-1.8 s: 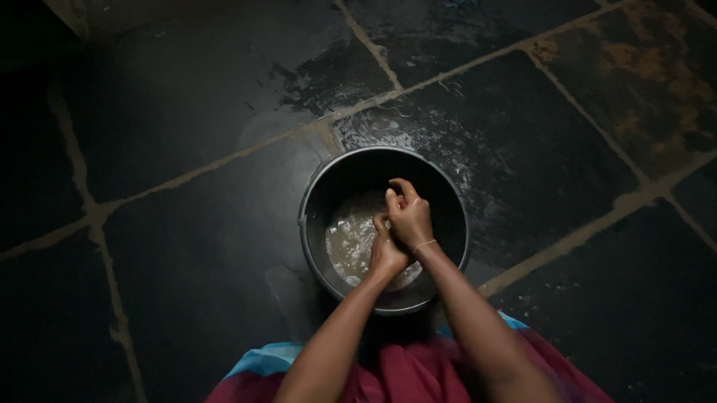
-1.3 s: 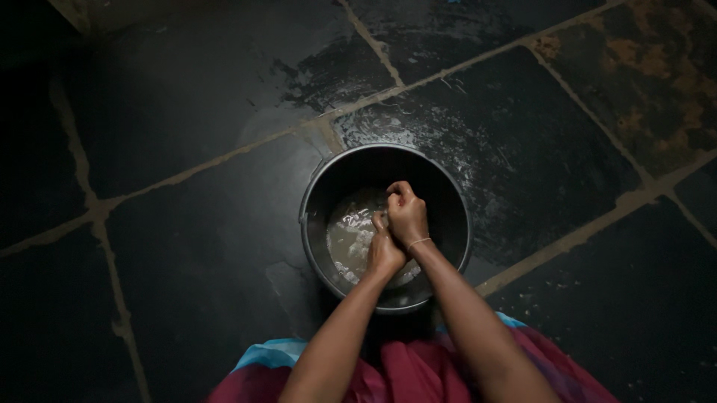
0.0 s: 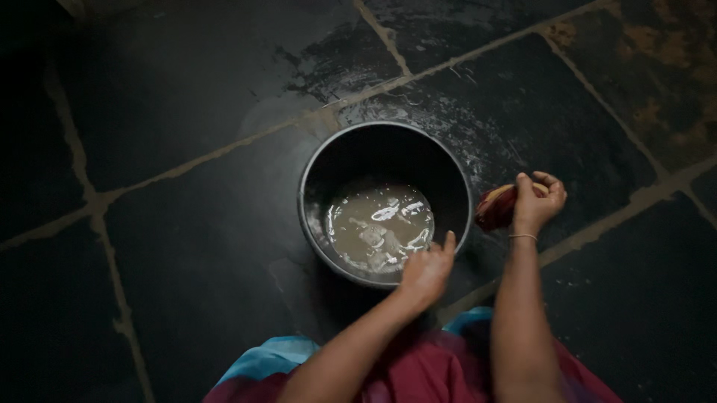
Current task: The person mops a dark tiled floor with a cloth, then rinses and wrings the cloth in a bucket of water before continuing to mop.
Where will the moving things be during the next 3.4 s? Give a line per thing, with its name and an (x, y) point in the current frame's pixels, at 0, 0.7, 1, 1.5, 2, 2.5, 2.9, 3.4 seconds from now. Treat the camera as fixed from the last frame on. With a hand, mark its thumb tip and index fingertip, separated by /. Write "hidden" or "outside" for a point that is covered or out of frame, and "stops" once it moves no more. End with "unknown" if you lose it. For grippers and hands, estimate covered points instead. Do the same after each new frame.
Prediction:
red and yellow cloth: (501, 205) (499, 255) (502, 243) (521, 240) outside (481, 211) (701, 318) outside
black bucket: (384, 206) (338, 145) (328, 149) stops
left hand: (436, 269)/(448, 233) (411, 206)/(426, 168) (467, 231)/(473, 192) (469, 243)/(436, 210) (476, 268)/(438, 216) (464, 265)/(433, 217) (468, 256)/(434, 216) (462, 231)/(439, 219)
right hand: (524, 175)/(537, 176) (521, 260)/(528, 268) (485, 238)/(500, 231) (509, 258)/(519, 239) (692, 402)/outside (475, 230)/(470, 213) (675, 311)/(700, 308) outside

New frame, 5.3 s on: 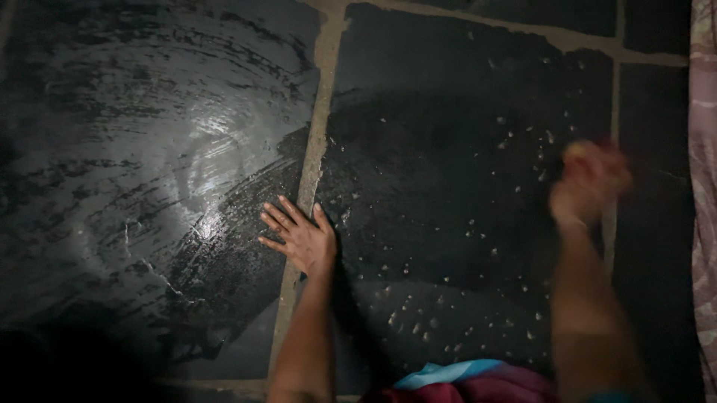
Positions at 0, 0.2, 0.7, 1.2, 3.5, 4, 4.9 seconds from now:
red and yellow cloth: (597, 168) (619, 198) (278, 132) (511, 92) (313, 46) (292, 37) (437, 147)
right hand: (581, 162)/(596, 150) (581, 185)/(629, 172) (290, 164)/(272, 143) (495, 108)/(501, 79) (313, 82)/(323, 67) (300, 61)/(285, 49) (404, 184)/(413, 164)

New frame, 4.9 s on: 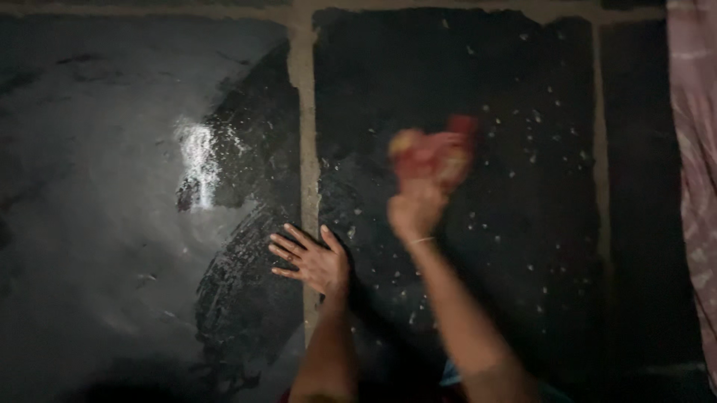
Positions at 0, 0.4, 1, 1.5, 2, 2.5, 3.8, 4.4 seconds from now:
red and yellow cloth: (432, 156) (411, 179) (596, 304) (438, 290) outside (485, 228) (545, 150) (656, 156)
left hand: (322, 226)/(284, 223) (325, 226)/(286, 225) (327, 228)/(288, 226) (335, 232)/(296, 225) (439, 226)/(398, 206) (436, 222)/(400, 202) (440, 217)/(403, 199) (445, 216)/(405, 197)
right hand: (406, 197)/(411, 175) (409, 223)/(400, 200) (552, 310)/(568, 300) (430, 331)/(428, 307) outside (459, 263)/(470, 235) (526, 176)/(520, 148) (633, 177)/(641, 156)

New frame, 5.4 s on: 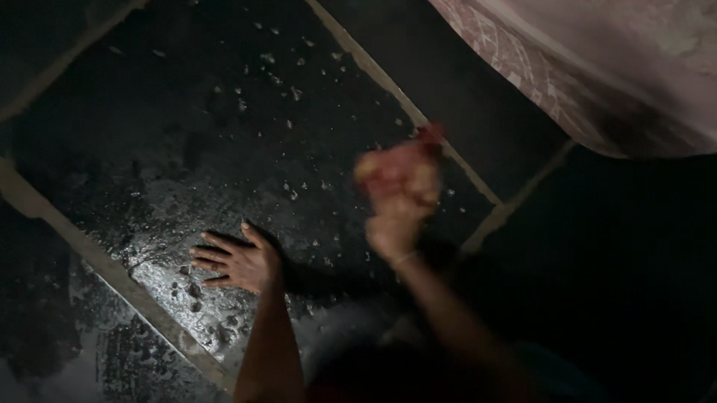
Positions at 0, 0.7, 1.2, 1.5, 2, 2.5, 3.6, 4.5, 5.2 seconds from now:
red and yellow cloth: (400, 172) (589, 221) (397, 290) (274, 393) (585, 275) (485, 274) (627, 262) (310, 254) (462, 207)
left hand: (243, 221)/(200, 235) (247, 225)/(204, 235) (234, 243)/(194, 247) (193, 308)/(175, 295) (327, 320)/(273, 348) (372, 340)/(286, 344) stops
right hand: (382, 200)/(388, 178) (559, 252)/(574, 233) (390, 323)/(380, 308) (293, 386)/(285, 379) (560, 297)/(574, 269) (428, 281)/(462, 261) (574, 243)/(594, 225) (323, 280)/(311, 245) (424, 230)/(435, 197)

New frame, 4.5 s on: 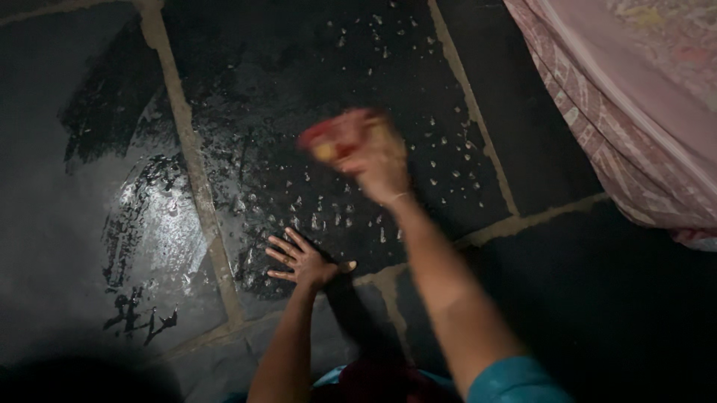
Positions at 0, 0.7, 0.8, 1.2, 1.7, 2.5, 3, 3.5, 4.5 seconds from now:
red and yellow cloth: (348, 138) (484, 173) (401, 155) (296, 160) (578, 205) (283, 169) (545, 152) (314, 128) (409, 110)
left hand: (355, 264)/(282, 231) (356, 263)/(281, 233) (353, 264)/(283, 234) (353, 263)/(282, 233) (355, 263)/(281, 232) (347, 259)/(283, 234) (317, 279)/(239, 296) (316, 278)/(235, 297) (307, 282)/(227, 299)
right hand: (347, 166)/(352, 131) (443, 181)/(464, 157) (375, 183)/(385, 154) (317, 176)/(300, 163) (528, 211)/(558, 203) (303, 197)/(295, 179) (498, 154)/(519, 147) (284, 171)/(293, 143) (376, 129)/(401, 103)

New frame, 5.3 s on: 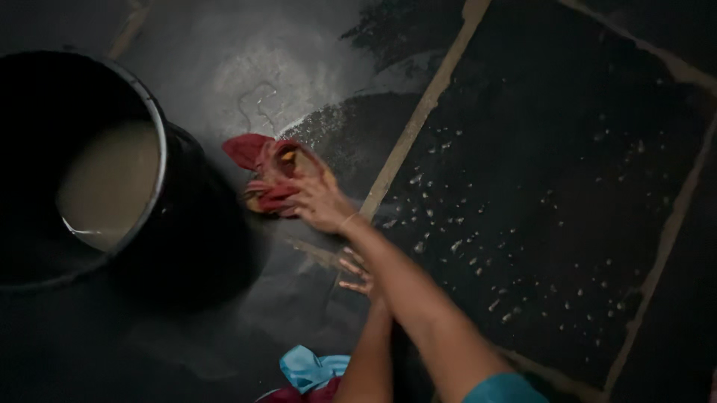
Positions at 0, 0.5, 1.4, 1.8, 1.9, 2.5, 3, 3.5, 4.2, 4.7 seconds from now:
red and yellow cloth: (277, 175) (543, 250) (309, 209) (394, 212) (456, 245) (406, 246) (485, 309) (485, 334) (410, 342) outside
left hand: (407, 262)/(366, 240) (425, 294)/(357, 245) (265, 240)/(247, 230) (262, 243)/(251, 240) (260, 237)/(240, 228) (262, 241)/(245, 230) (264, 237)/(256, 240) (262, 237)/(251, 234) (261, 232)/(243, 226) (259, 230)/(238, 222)
right hand: (296, 210)/(285, 200) (514, 259)/(563, 240) (284, 241)/(291, 209) (373, 240)/(388, 207) (426, 262)/(464, 236) (371, 261)/(392, 234) (444, 326)/(472, 306) (441, 324)/(468, 315) (382, 383)/(404, 354) outside

